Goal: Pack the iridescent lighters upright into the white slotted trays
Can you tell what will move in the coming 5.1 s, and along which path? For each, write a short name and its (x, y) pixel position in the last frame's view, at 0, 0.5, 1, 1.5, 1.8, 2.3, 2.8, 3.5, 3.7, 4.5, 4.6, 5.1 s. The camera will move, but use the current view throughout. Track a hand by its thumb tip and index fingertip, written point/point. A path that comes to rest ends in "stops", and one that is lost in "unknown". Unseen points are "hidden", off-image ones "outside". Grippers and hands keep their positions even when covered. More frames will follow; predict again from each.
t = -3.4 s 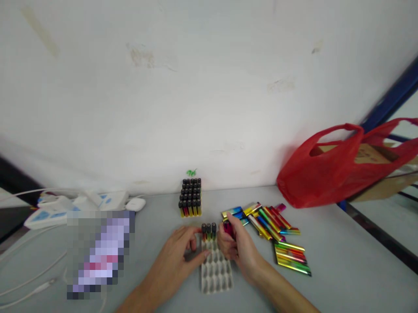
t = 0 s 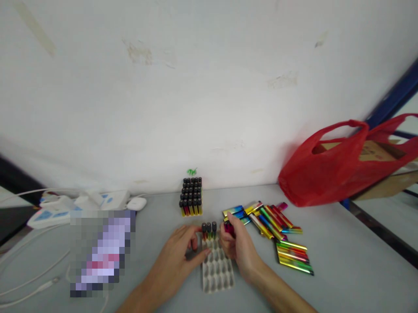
magenta and gold iridescent lighter: (229, 229) (229, 225) (228, 221) (227, 218) (229, 220) (220, 225) (220, 229) stops
blue and gold iridescent lighter: (239, 215) (239, 215) (239, 215) (239, 215) (239, 215) (239, 215) (239, 215) (234, 219) (234, 219) (231, 207) (231, 207) (232, 202)

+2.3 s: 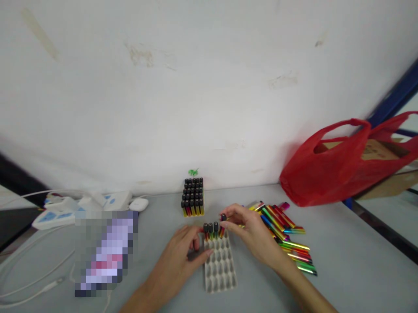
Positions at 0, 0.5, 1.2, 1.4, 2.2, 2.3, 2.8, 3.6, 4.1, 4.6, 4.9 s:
blue and gold iridescent lighter: (239, 216) (239, 216) (236, 219) (236, 219) (232, 207) (232, 207) (233, 202) (234, 206) (240, 211) (243, 214) (240, 221)
right hand: (220, 221)/(220, 220) (233, 211)/(230, 213) (237, 227)/(228, 223) (234, 225)/(228, 223) (231, 210)/(234, 210) (230, 211)/(235, 211) (233, 206)/(230, 197) (231, 207)/(230, 202) (234, 204)/(235, 203) (238, 200)/(242, 225) (233, 208)/(241, 229)

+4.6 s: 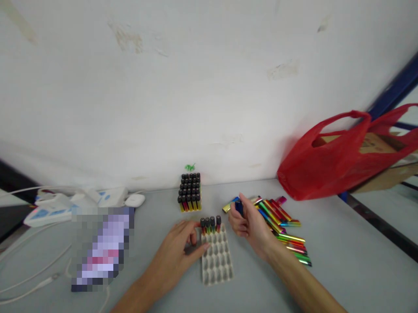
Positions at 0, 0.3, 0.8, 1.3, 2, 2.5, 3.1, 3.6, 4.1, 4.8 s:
blue and gold iridescent lighter: (239, 209) (236, 215) (232, 219) (233, 221) (233, 216) (234, 214) (225, 215) (222, 220) (227, 221) (227, 221)
right hand: (235, 195)/(239, 219) (230, 203)/(237, 223) (227, 206)/(233, 226) (226, 202)/(230, 228) (227, 204)/(234, 224) (232, 197)/(227, 218) (223, 208)/(223, 208) (220, 220)/(219, 214) (228, 207)/(225, 207) (235, 208)/(226, 205)

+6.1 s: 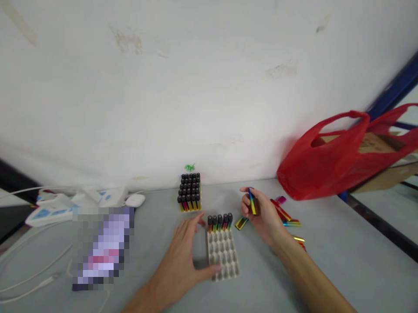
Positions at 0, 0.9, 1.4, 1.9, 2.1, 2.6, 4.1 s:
blue and gold iridescent lighter: (252, 202) (248, 203) (241, 211) (240, 212) (240, 210) hidden (240, 205)
left hand: (214, 262)/(205, 213) (209, 283)/(203, 211) (211, 284)/(204, 213) (211, 283)/(205, 214) (211, 283)/(205, 214) (210, 281)/(203, 212) (210, 279)/(204, 214)
right hand: (248, 188)/(243, 192) (245, 190)/(252, 214) (236, 200)/(244, 221) stops

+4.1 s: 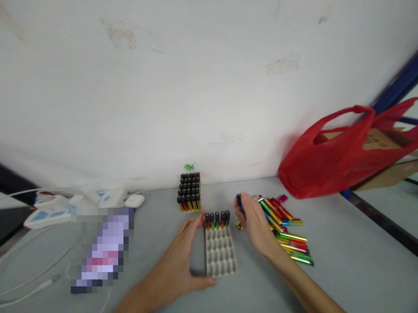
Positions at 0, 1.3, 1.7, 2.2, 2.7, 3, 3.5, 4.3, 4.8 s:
blue and gold iridescent lighter: (240, 204) (210, 233) (210, 229) stops
blue and gold iridescent lighter: (240, 225) (240, 225) (240, 225) (240, 225) (241, 226) (241, 223) (246, 199) (244, 195) (247, 197)
right hand: (241, 193)/(234, 206) (207, 245)/(204, 234) (209, 235)/(205, 226) (244, 208)/(237, 207) (249, 223)/(241, 219) (242, 222)/(239, 222) (240, 193)/(245, 201) (244, 193)/(241, 193) (246, 189)/(240, 195)

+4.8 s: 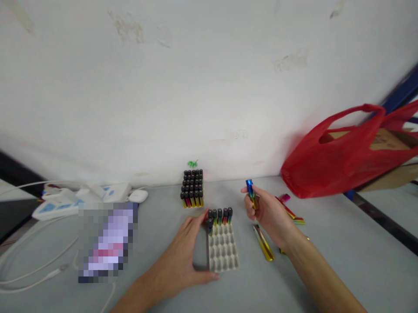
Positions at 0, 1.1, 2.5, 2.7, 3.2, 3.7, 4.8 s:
blue and gold iridescent lighter: (251, 194) (255, 197) (254, 199) (254, 199) (251, 206) (246, 211) (245, 213)
right hand: (250, 186)/(244, 193) (253, 182)/(252, 206) (251, 185)/(251, 206) (251, 185)/(251, 207) (244, 190)/(252, 218) (239, 197)/(248, 221) (237, 197)/(241, 219)

